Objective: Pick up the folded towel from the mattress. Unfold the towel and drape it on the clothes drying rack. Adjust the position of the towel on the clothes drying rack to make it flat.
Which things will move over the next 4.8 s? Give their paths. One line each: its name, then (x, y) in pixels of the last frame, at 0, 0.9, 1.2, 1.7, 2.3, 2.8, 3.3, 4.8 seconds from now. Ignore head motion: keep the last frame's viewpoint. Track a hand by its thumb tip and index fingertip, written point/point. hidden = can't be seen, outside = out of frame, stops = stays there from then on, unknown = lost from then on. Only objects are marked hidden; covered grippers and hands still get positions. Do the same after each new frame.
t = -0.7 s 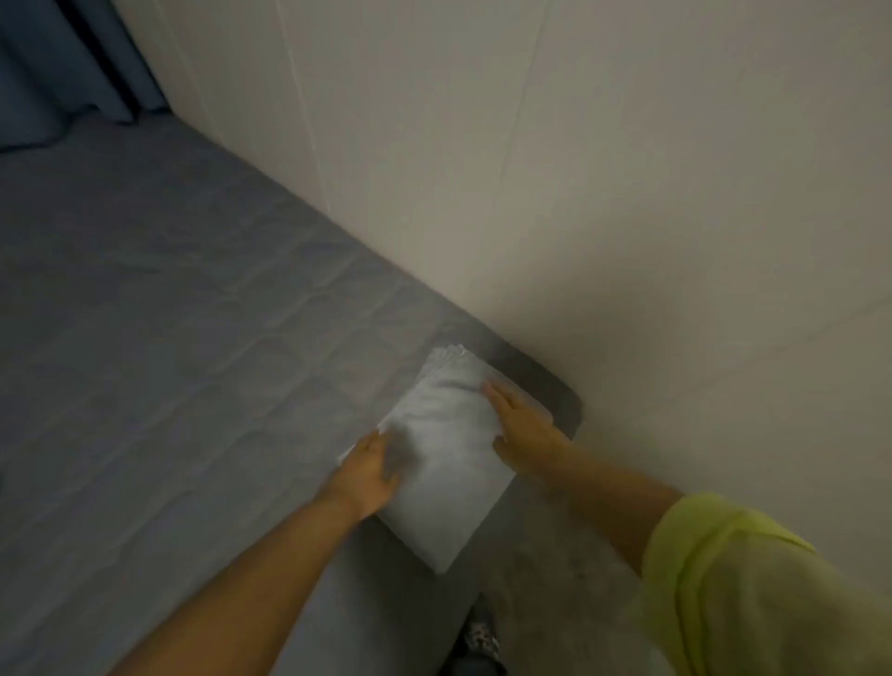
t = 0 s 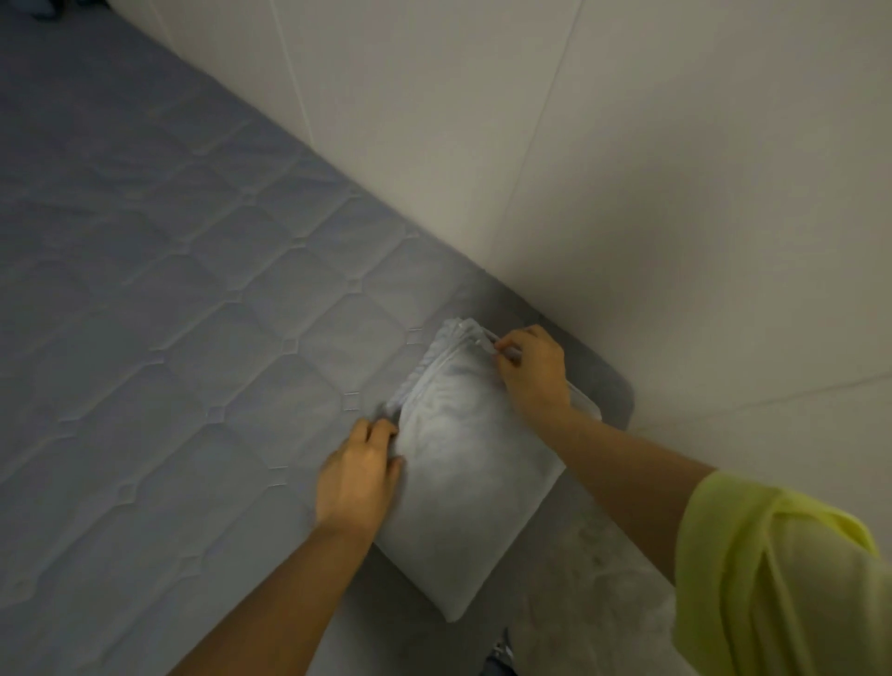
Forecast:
light blue towel: (467, 467) outside hidden hidden hidden hidden hidden hidden
left hand: (399, 454)/(391, 431) outside outside unknown

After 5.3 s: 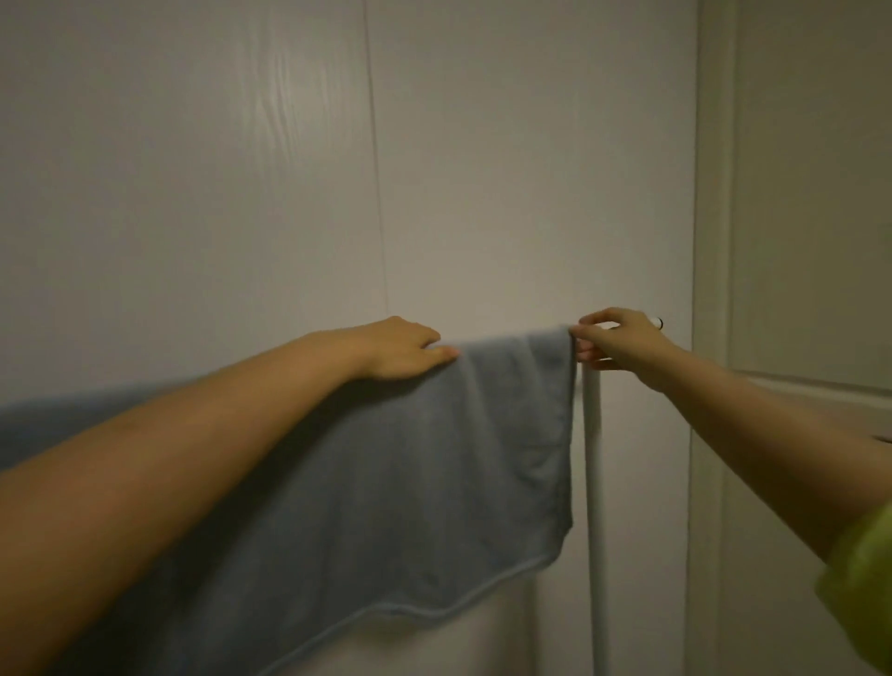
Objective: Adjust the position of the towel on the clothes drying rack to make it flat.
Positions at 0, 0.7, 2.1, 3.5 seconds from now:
light blue towel: (348, 495) (296, 510) outside (25, 628)
left hand: (455, 349)/(428, 362) (338, 324)/(341, 348) outside outside
right hand: (573, 329)/(581, 327) (398, 296)/(386, 303) outside outside

